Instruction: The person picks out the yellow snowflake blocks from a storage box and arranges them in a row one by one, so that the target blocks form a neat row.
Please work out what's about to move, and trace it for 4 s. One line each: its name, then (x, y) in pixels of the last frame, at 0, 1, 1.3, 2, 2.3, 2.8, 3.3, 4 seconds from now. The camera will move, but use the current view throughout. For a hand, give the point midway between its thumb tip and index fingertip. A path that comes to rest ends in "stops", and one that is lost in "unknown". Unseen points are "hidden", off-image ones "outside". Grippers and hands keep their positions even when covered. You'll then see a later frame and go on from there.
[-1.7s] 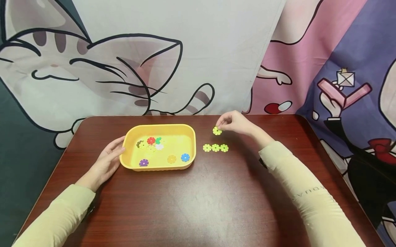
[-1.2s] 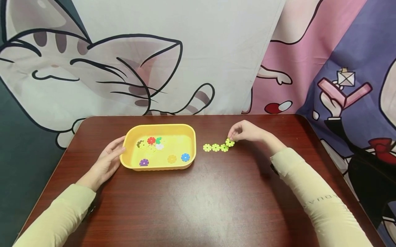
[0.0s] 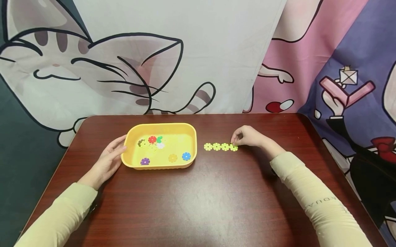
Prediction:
right hand: (233, 145) (221, 133) (209, 129) (187, 130) (181, 135) (179, 140) stops

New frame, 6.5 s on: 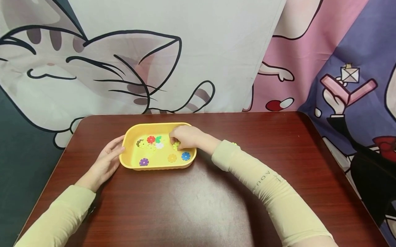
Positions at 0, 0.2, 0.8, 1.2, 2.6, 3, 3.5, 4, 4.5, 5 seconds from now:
yellow snowflake block: (176, 145) (175, 146) (177, 140) (189, 133) (238, 139) (242, 144) stops
right hand: (175, 147) (174, 145) (174, 137) (188, 130) (239, 137) (242, 141) (242, 142) (241, 143) (242, 144) (238, 140)

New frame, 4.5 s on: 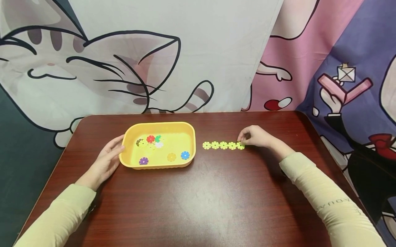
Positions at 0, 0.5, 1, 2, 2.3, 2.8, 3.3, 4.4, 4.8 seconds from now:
right hand: (241, 143) (236, 139) (219, 131) (178, 127) (170, 131) (162, 137) (160, 142) (158, 144) (159, 138)

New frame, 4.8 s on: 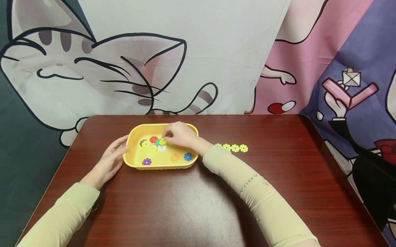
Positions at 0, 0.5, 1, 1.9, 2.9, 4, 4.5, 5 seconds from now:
yellow snowflake block: (163, 141) (171, 134) (192, 127) (233, 129) (254, 147) stops
right hand: (162, 138) (170, 131) (192, 123) (234, 125) (254, 144) (253, 144) (240, 137) (217, 132)

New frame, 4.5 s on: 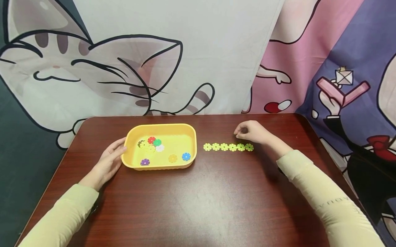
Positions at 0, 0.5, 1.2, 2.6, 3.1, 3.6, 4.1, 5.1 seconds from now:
yellow snowflake block: (152, 148) (152, 148) (152, 148) (152, 147) (151, 147) (150, 148) (150, 149) (180, 132)
right hand: (237, 136) (214, 131) (179, 131) (147, 146) (147, 147) (148, 148) (148, 146) (178, 129)

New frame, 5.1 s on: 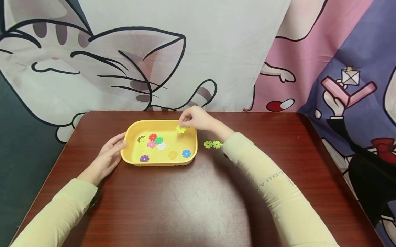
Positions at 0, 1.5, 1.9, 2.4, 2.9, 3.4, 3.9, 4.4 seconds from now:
yellow snowflake block: (181, 129) (247, 130) (257, 139) (260, 145) stops
right hand: (179, 126) (248, 127) (258, 136) (261, 142) (261, 143) (259, 143) (252, 133) (232, 125)

